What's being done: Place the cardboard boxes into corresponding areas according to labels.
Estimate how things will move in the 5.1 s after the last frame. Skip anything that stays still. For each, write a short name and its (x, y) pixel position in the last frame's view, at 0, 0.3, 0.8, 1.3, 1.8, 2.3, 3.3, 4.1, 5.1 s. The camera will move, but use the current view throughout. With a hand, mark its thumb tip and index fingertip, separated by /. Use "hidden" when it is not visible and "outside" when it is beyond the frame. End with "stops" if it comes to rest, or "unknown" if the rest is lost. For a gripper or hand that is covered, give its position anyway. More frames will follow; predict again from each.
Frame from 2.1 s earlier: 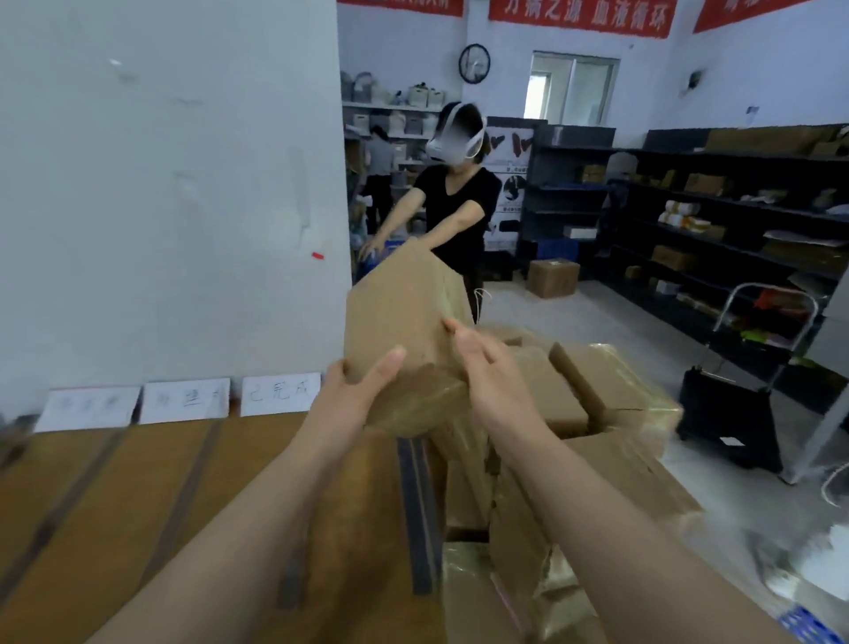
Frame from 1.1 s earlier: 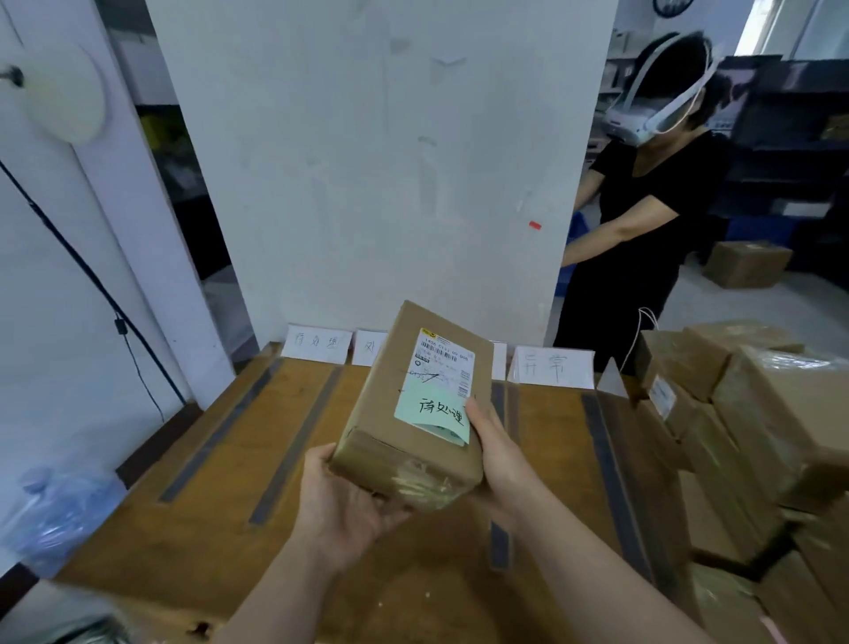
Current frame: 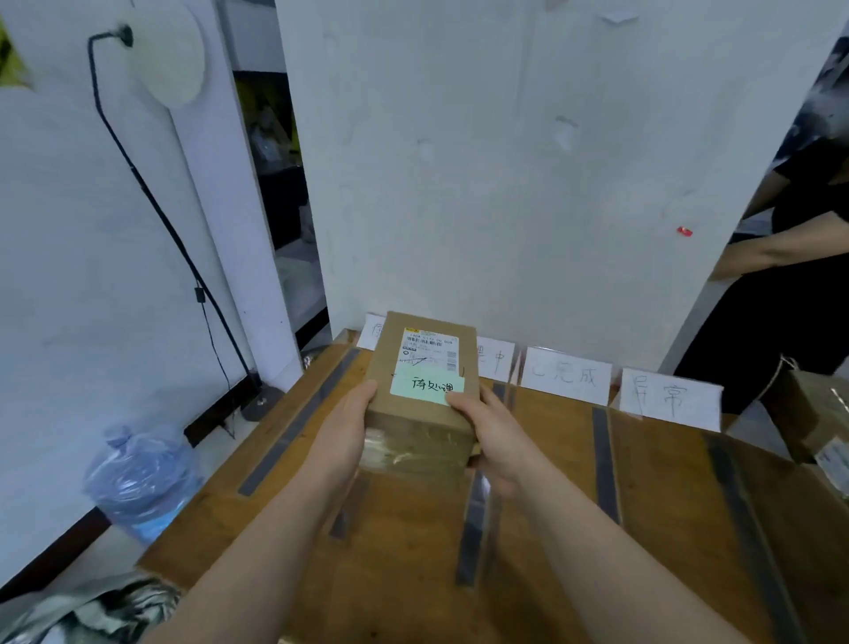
cardboard box with green note: (421, 394) (363, 370) (361, 358) (374, 368) (376, 369) (371, 363) stops
left hand: (375, 377)/(397, 388) (313, 349)/(342, 360) (318, 338)/(335, 340) (337, 349)/(347, 350) (341, 357)/(350, 356) (341, 348)/(345, 342) (580, 476)/(589, 442) outside outside
right hand: (446, 395)/(449, 380) (380, 363)/(385, 349) (359, 355)/(374, 348) (373, 366)/(387, 366) (376, 370)/(386, 366) (379, 359)/(389, 353) (663, 542)/(700, 514) outside unknown

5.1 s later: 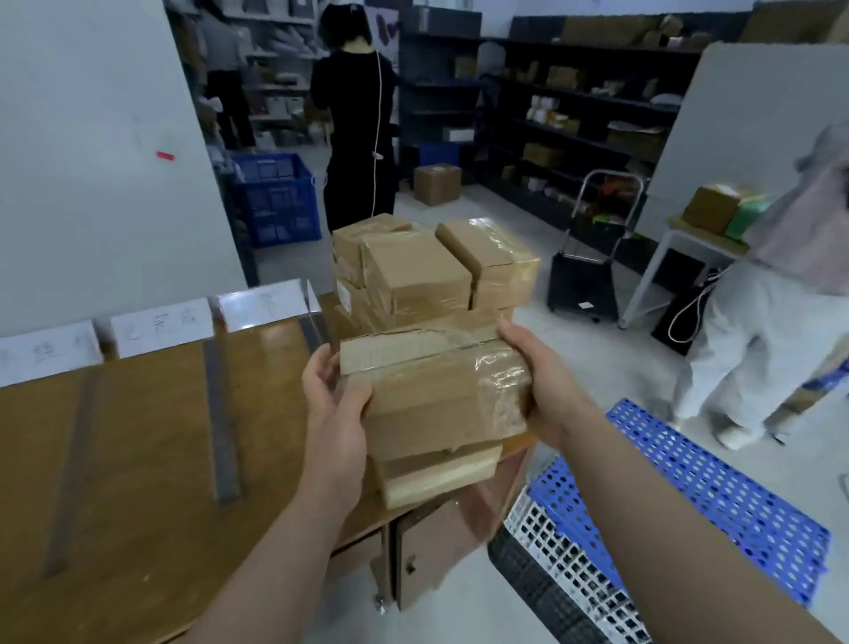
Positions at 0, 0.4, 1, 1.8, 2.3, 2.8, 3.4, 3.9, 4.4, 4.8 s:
cardboard box with green note: (435, 388) (379, 447) (267, 491) outside outside outside outside outside outside outside
left hand: (364, 375)/(333, 341) (260, 428)/(295, 427) (151, 490)/(158, 480) outside outside outside outside outside outside outside
right hand: (493, 325)/(470, 340) (450, 349)/(422, 357) (311, 406)/(312, 407) outside outside outside outside outside outside outside

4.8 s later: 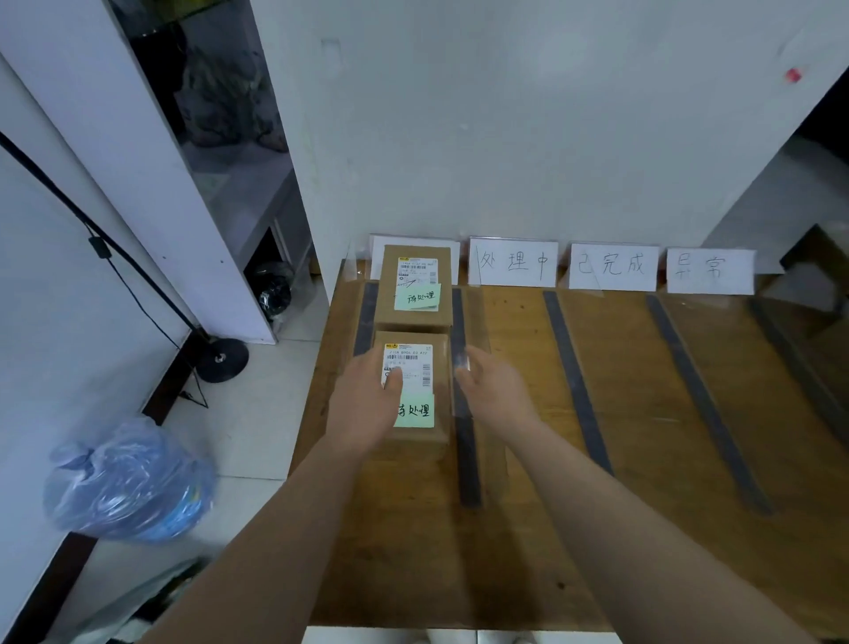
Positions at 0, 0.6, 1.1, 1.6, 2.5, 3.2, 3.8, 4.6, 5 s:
cardboard box with pink note: outside outside outside outside outside outside outside outside (649, 560)
left hand: (401, 366)/(400, 353) (672, 389)/(658, 345) outside outside outside outside outside outside outside/(631, 611)
right hand: (456, 366)/(459, 350) (765, 424)/(775, 384) outside outside outside outside outside outside (728, 497)/(655, 469)

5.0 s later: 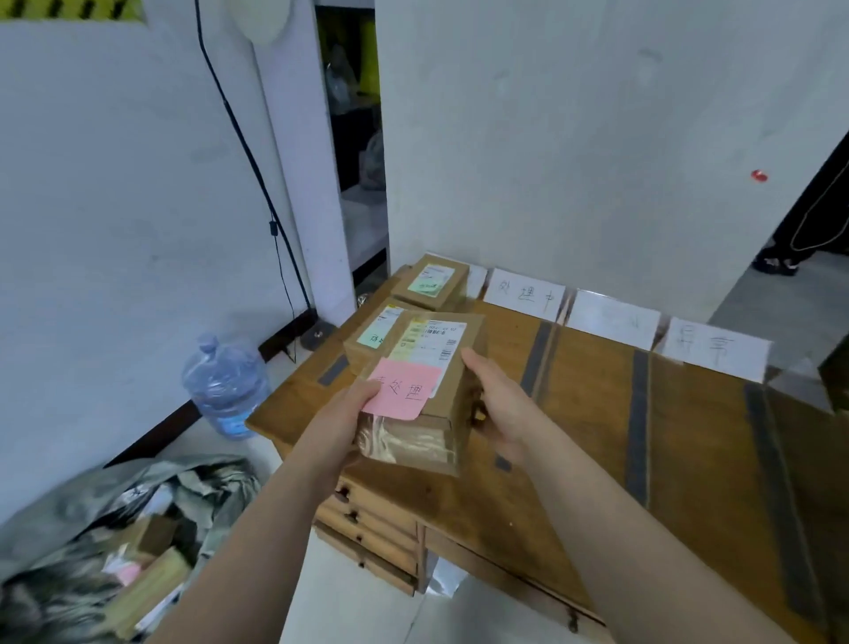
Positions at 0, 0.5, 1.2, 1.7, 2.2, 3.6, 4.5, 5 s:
cardboard box with pink note: (419, 389) (339, 388) (339, 399) stops
left hand: (378, 383)/(389, 396) (304, 369)/(314, 381) (312, 403)/(320, 388) (326, 352)/(331, 355) (496, 383)/(509, 361) outside outside outside
right hand: (459, 352)/(456, 358) (376, 356)/(371, 374) (364, 400)/(371, 396) (378, 371)/(395, 363) (579, 438)/(608, 423) outside outside outside

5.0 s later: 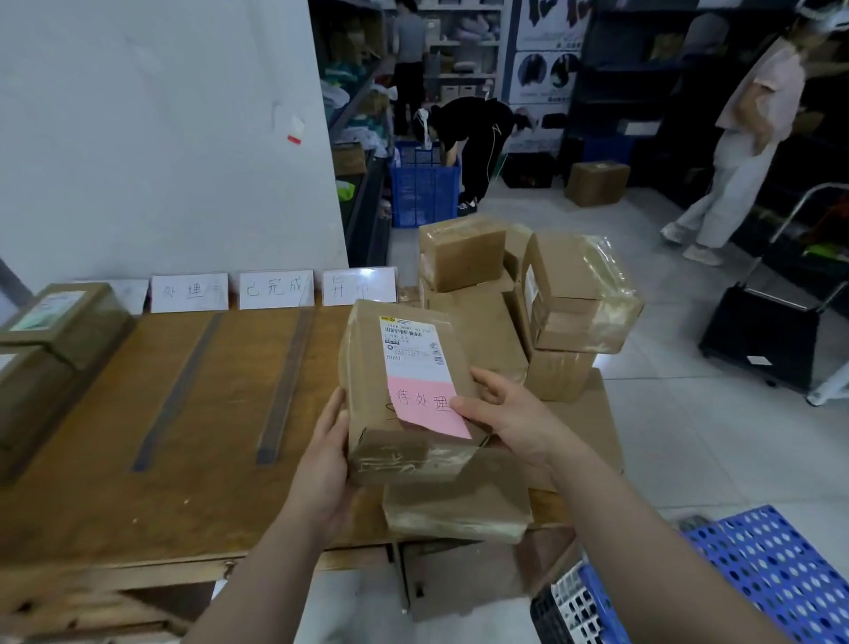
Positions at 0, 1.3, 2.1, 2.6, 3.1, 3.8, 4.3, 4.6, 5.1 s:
cardboard box with pink note: (409, 392) outside outside (18, 287) (33, 294) stops
left hand: (352, 402)/(352, 380) outside outside outside outside outside/(15, 261) (188, 357)/(220, 334) (318, 337)/(345, 315) (507, 272)/(497, 287)
right hand: (450, 406)/(464, 377) outside outside (0, 278)/(18, 270) (8, 289)/(35, 281) (65, 305)/(98, 288) (258, 405)/(294, 385) (398, 394)/(434, 376) (601, 291)/(624, 292)

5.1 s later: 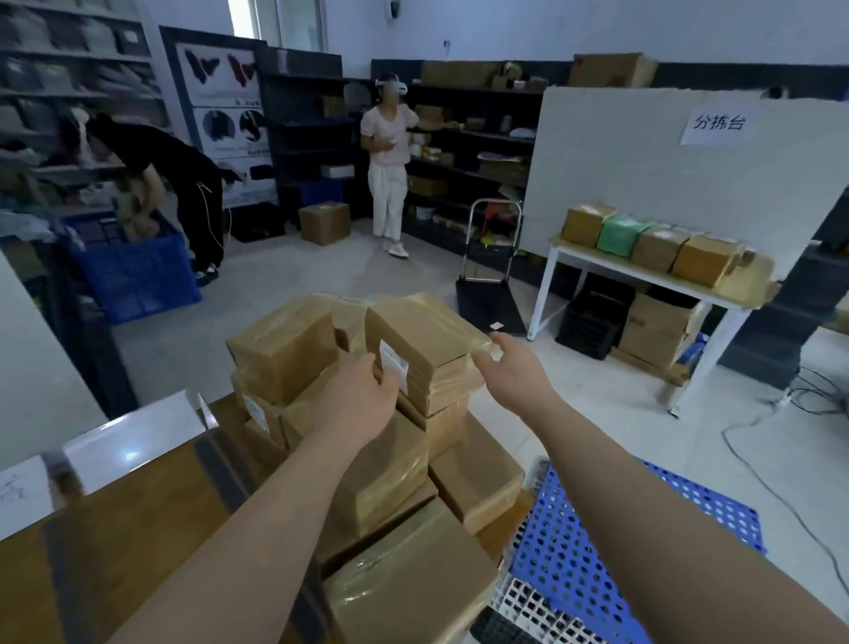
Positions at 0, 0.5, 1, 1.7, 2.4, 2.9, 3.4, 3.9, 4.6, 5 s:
cardboard box with green note and barcode label: (424, 348) (425, 355) (412, 361) (383, 427) (292, 453) outside outside outside outside outside
left hand: (390, 364)/(388, 382) (416, 337)/(399, 332) (390, 347)/(398, 337) (382, 432)/(365, 404) (285, 476)/(243, 456) outside outside outside outside outside
right hand: (477, 350)/(485, 342) (466, 329)/(463, 343) (481, 292)/(452, 327) (447, 398)/(438, 381) (378, 427)/(350, 418) (77, 544)/(83, 549) outside outside outside outside

